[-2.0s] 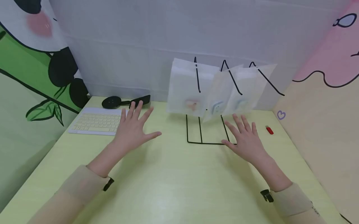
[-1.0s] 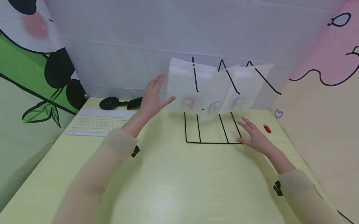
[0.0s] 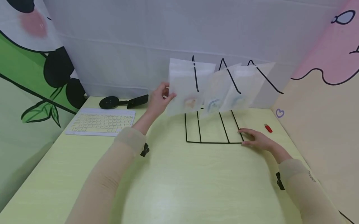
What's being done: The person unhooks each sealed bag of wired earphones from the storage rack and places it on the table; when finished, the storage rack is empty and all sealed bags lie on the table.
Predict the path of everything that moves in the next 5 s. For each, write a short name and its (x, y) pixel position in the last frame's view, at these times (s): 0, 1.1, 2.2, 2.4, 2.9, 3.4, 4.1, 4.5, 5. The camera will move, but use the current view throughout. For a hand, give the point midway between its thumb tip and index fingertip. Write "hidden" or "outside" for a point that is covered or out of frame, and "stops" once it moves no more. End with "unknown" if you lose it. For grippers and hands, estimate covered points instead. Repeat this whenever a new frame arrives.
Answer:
sealed bag with pink earphones: (190, 88) (184, 92) (179, 106) (178, 108) (174, 118) (159, 121) (137, 122) (140, 122) (148, 123)
left hand: (169, 91) (167, 95) (168, 105) (167, 107) (158, 116) (142, 118) (119, 114) (121, 112) (131, 110)

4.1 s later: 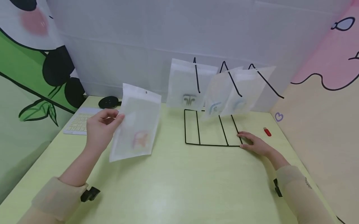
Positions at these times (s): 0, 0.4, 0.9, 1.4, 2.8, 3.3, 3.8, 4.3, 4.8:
sealed bag with pink earphones: (137, 123) (142, 123) (151, 123) (159, 122) (166, 125) stops
left hand: (118, 115) (120, 113) (130, 111) (141, 117) (151, 115) (163, 91) (167, 80) (169, 82) (172, 86)

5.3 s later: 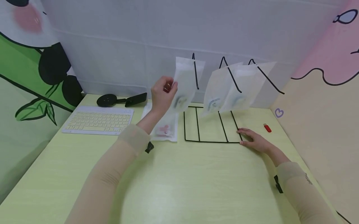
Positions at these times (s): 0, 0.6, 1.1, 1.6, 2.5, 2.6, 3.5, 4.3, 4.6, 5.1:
sealed bag with black earphones: (186, 86) (185, 90) (185, 95) (184, 102) (183, 115) (182, 116) (178, 127) (145, 138) (125, 142) (97, 151)
left hand: (170, 84) (171, 88) (172, 92) (171, 98) (169, 110) (169, 112) (166, 120) (128, 125) (108, 126) (79, 135)

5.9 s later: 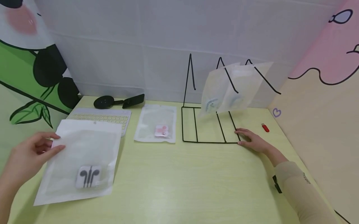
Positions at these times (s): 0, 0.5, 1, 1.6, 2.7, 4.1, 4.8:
sealed bag with black earphones: (82, 161) (82, 173) (81, 172) stops
left hand: (58, 142) (66, 151) (67, 157) (68, 161) (76, 144) (180, 105) (198, 93)

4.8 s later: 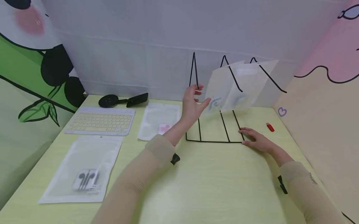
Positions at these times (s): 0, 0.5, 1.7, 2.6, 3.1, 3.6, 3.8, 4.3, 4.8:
sealed bag with blue earphones: (219, 88) (219, 88) (220, 88) (217, 93) (217, 96) (215, 98) (215, 100) (214, 106) (212, 113)
left hand: (202, 92) (204, 91) (205, 91) (203, 93) (202, 96) (201, 97) (201, 99) (201, 103) (201, 106)

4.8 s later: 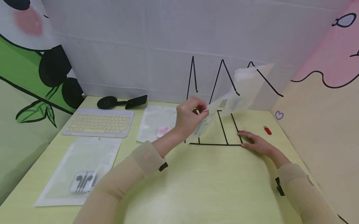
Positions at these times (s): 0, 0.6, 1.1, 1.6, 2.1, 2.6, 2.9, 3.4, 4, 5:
sealed bag with blue earphones: (211, 116) (212, 122) (211, 124) (207, 128) (197, 133) (176, 146) (166, 153) (157, 156) (149, 158) (140, 176)
left hand: (200, 108) (202, 114) (200, 116) (195, 120) (182, 123) (165, 130) (154, 133) (141, 139) (129, 135) (128, 159)

